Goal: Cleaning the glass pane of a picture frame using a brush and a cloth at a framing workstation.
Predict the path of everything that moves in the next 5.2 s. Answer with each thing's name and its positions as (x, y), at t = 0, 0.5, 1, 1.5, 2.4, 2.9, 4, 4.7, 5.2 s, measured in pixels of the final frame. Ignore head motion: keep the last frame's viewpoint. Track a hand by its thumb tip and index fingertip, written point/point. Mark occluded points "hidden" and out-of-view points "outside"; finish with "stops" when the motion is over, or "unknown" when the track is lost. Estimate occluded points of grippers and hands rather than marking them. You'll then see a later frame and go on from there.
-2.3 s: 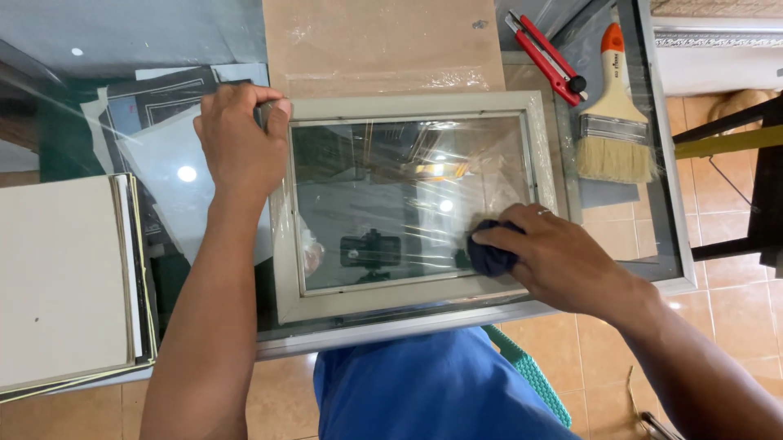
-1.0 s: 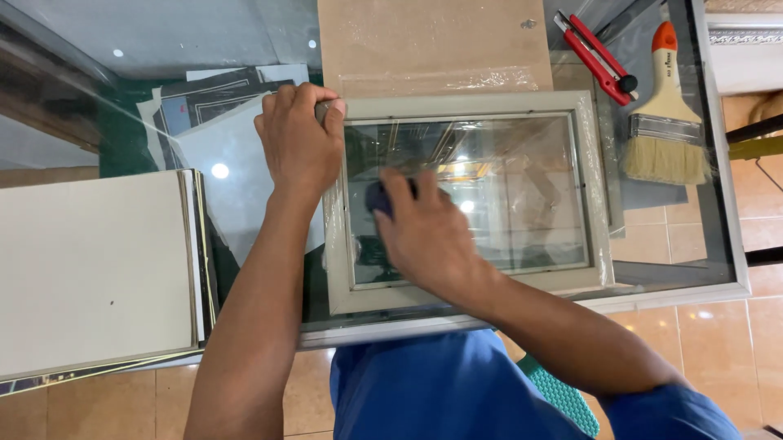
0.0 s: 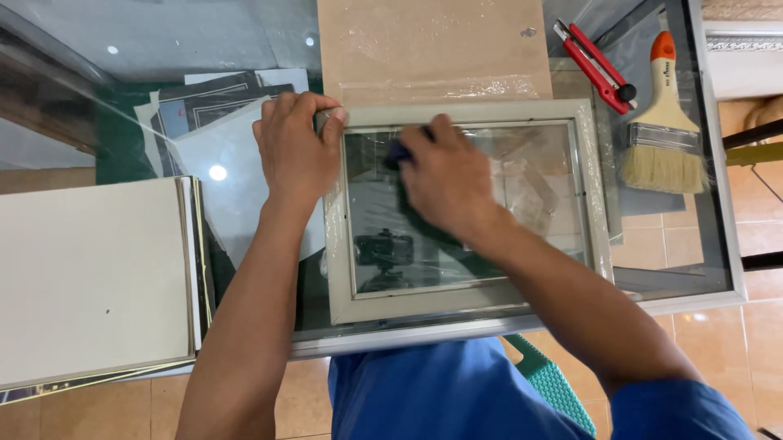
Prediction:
dark navy cloth: (404, 149) (559, 140) (343, 142) (413, 261) (464, 208) (462, 231) (423, 163) (528, 168) (414, 172)
left hand: (341, 114)/(333, 114) (338, 112)/(333, 110) (329, 112)/(335, 109) (317, 95)/(314, 82) (466, 216)/(473, 163) (458, 206)/(476, 166) (431, 161)/(403, 158) (526, 178)/(501, 149) (418, 174)/(387, 169)
right hand: (412, 169)/(413, 144) (554, 151)/(570, 134) (357, 152)/(354, 129) (410, 270)/(400, 243) (483, 208)/(480, 184) (465, 201)/(476, 160) (583, 143)/(581, 119) (583, 149)/(581, 120) (588, 148)/(578, 113)

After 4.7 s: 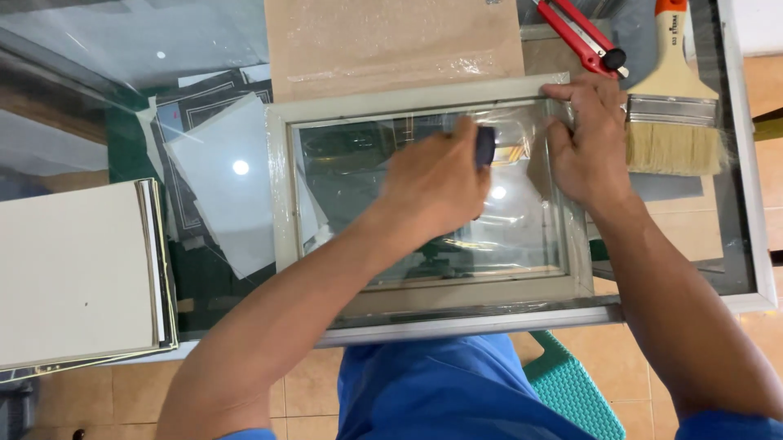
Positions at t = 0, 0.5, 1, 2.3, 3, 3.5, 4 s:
dark navy cloth: (483, 153) (359, 165) (538, 152) (344, 239) (529, 189) (336, 268) (516, 199)
left hand: (479, 164)/(455, 134) (361, 167)/(333, 164) (530, 163)/(508, 150) (332, 257)/(346, 225) (559, 231)/(562, 231) (320, 256)/(336, 263) (537, 224)/(534, 232)
right hand: (555, 126)/(547, 93) (560, 124)/(544, 85) (560, 126)/(538, 86) stops

